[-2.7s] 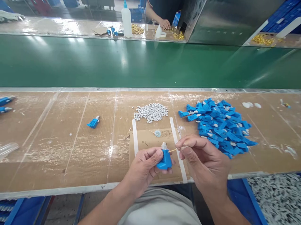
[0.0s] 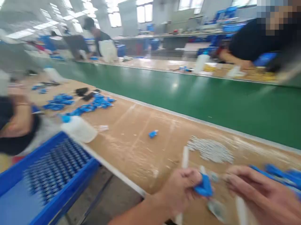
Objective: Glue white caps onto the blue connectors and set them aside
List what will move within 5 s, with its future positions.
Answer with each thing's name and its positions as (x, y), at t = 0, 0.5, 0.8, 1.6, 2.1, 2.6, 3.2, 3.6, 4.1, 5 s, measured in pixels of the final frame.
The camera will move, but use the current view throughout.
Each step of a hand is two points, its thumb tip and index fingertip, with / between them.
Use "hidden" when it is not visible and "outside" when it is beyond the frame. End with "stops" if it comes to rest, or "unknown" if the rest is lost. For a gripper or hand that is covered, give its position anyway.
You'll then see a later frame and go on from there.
blue connector: (204, 185) (241, 207) (240, 207) (234, 205) (212, 195) (173, 152) (151, 129) stops
blue connector: hidden hidden hidden hidden hidden (294, 175) (239, 213) (197, 176) (188, 171) (214, 195)
thin wooden glue stick: hidden hidden hidden hidden hidden (223, 203) (223, 203) (223, 203) (220, 205) (265, 212)
small white cap: hidden (264, 206) (253, 201) (247, 201) (221, 190) hidden hidden hidden hidden hidden
left hand: (198, 175)/(204, 184) (246, 195)/(247, 203) (247, 196)/(244, 202) (241, 196)/(241, 203) (219, 185)/(215, 188) unknown

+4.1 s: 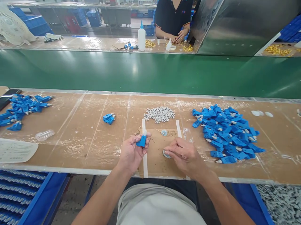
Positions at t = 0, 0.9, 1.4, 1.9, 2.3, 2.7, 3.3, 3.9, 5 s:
blue connector: (142, 141) (158, 148) (163, 152) (163, 153) (162, 153) (152, 148) (145, 149) (146, 147) (169, 146)
thin wooden glue stick: (167, 153) (184, 142) (174, 145) (173, 145) (171, 147) (174, 149) (167, 150) stops
small white cap: hidden hidden hidden hidden hidden hidden (168, 119) (170, 120) (173, 141)
left hand: (142, 138)/(148, 135) (157, 142)/(160, 145) (161, 145)/(164, 153) (162, 146)/(165, 155) (162, 145)/(165, 154) (152, 143)/(154, 147) (144, 144)/(147, 145) (145, 142)/(148, 143) (167, 139)/(170, 143)
right hand: (168, 150)/(164, 152) (189, 139)/(193, 136) (181, 145)/(184, 144) (178, 146)/(180, 144) (177, 149)/(177, 150) (180, 149)/(181, 149) (171, 119)/(169, 120) (170, 121)/(169, 121) (174, 142)/(173, 144)

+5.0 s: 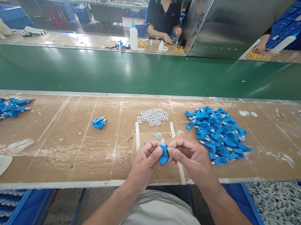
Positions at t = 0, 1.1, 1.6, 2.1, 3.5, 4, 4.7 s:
blue connector: (164, 154) (161, 154) (81, 120) (83, 121) stops
blue connector: hidden hidden hidden (184, 110) (147, 149) (147, 150) (162, 158)
thin wooden glue stick: (162, 156) (162, 156) (162, 156) (162, 156) (166, 158) (163, 158) (172, 160)
left hand: (161, 146)/(165, 149) (163, 150)/(164, 152) (83, 112)/(78, 119) (99, 128)/(98, 127) (147, 149)/(149, 141) (147, 151)/(150, 144) (160, 158)/(166, 155)
right hand: (170, 150)/(168, 151) (166, 151)/(162, 144) (191, 141)/(186, 140) (178, 107)/(179, 104) (166, 157)/(169, 159) (164, 158)/(165, 161) (182, 158)/(182, 158)

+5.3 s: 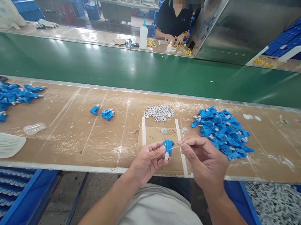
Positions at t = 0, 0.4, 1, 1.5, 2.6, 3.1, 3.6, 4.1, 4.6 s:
blue connector: (168, 148) (167, 148) (153, 142) (148, 140) (149, 142) (152, 139) (158, 135) (150, 131) hidden
thin wooden glue stick: (176, 147) (175, 150) (168, 150) (168, 150) (168, 150) (168, 150) (168, 150) hidden hidden
small white cap: hidden hidden hidden (165, 118) (176, 128) (176, 130) (173, 138) hidden hidden
left hand: (167, 147)/(172, 147) (167, 148)/(171, 146) (151, 143)/(154, 138) (146, 140)/(149, 136) (146, 142)/(150, 137) (150, 139)/(153, 134) (156, 136)/(158, 129) (151, 134)/(149, 127) unknown
right hand: (184, 146)/(185, 146) (180, 150)/(181, 151) (177, 141)/(178, 140) (167, 119)/(165, 121) (180, 126)/(180, 128) (179, 130)/(176, 126) (177, 137)/(175, 134) (183, 125)/(179, 129) (184, 131)/(183, 131)

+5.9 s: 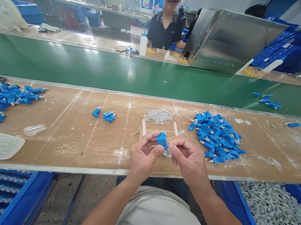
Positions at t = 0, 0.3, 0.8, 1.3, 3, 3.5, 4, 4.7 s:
blue connector: (162, 141) (164, 141) (163, 141) (164, 142) (107, 113) (105, 110) stops
blue connector: hidden hidden hidden hidden hidden hidden (201, 116) (186, 133)
left hand: (164, 147)/(161, 133) (166, 148)/(163, 134) (165, 147)/(162, 133) (167, 149)/(163, 134) (109, 115)/(108, 110) unknown
right hand: (170, 146)/(169, 149) (172, 146)/(171, 149) (171, 147)/(170, 149) (171, 148)/(171, 152) (181, 155)/(180, 150) (216, 147)/(214, 148) (202, 121)/(195, 115) (194, 138)/(185, 127)

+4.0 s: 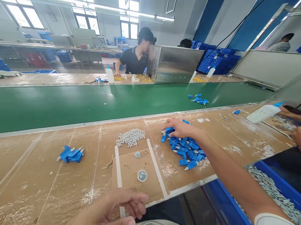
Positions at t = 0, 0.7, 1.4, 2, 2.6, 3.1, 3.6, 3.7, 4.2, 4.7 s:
blue connector: (168, 131) (144, 160) (117, 173) (116, 174) (114, 174) (119, 173) (135, 181) (136, 181) stops
thin wooden glue stick: (143, 175) (144, 175) (144, 175) (145, 175) (143, 175) (143, 173) (149, 169) (147, 170) (141, 175) (139, 174)
left hand: (134, 223)/(148, 201) (150, 161)/(153, 154) (118, 167)/(122, 168) (117, 168)/(121, 171) (117, 168)/(119, 171) (122, 170)/(123, 168) (133, 175)/(140, 177) (135, 175)/(141, 178) (135, 178)/(141, 183) (135, 177)/(142, 181)
right hand: (171, 135)/(163, 131) (150, 164)/(141, 155) (141, 171)/(143, 175) (146, 171)/(146, 174) (146, 172)/(144, 175) (148, 173)/(147, 175) (155, 163)/(154, 165) (155, 164)/(153, 166) (149, 172)/(146, 172) (147, 172)/(144, 173)

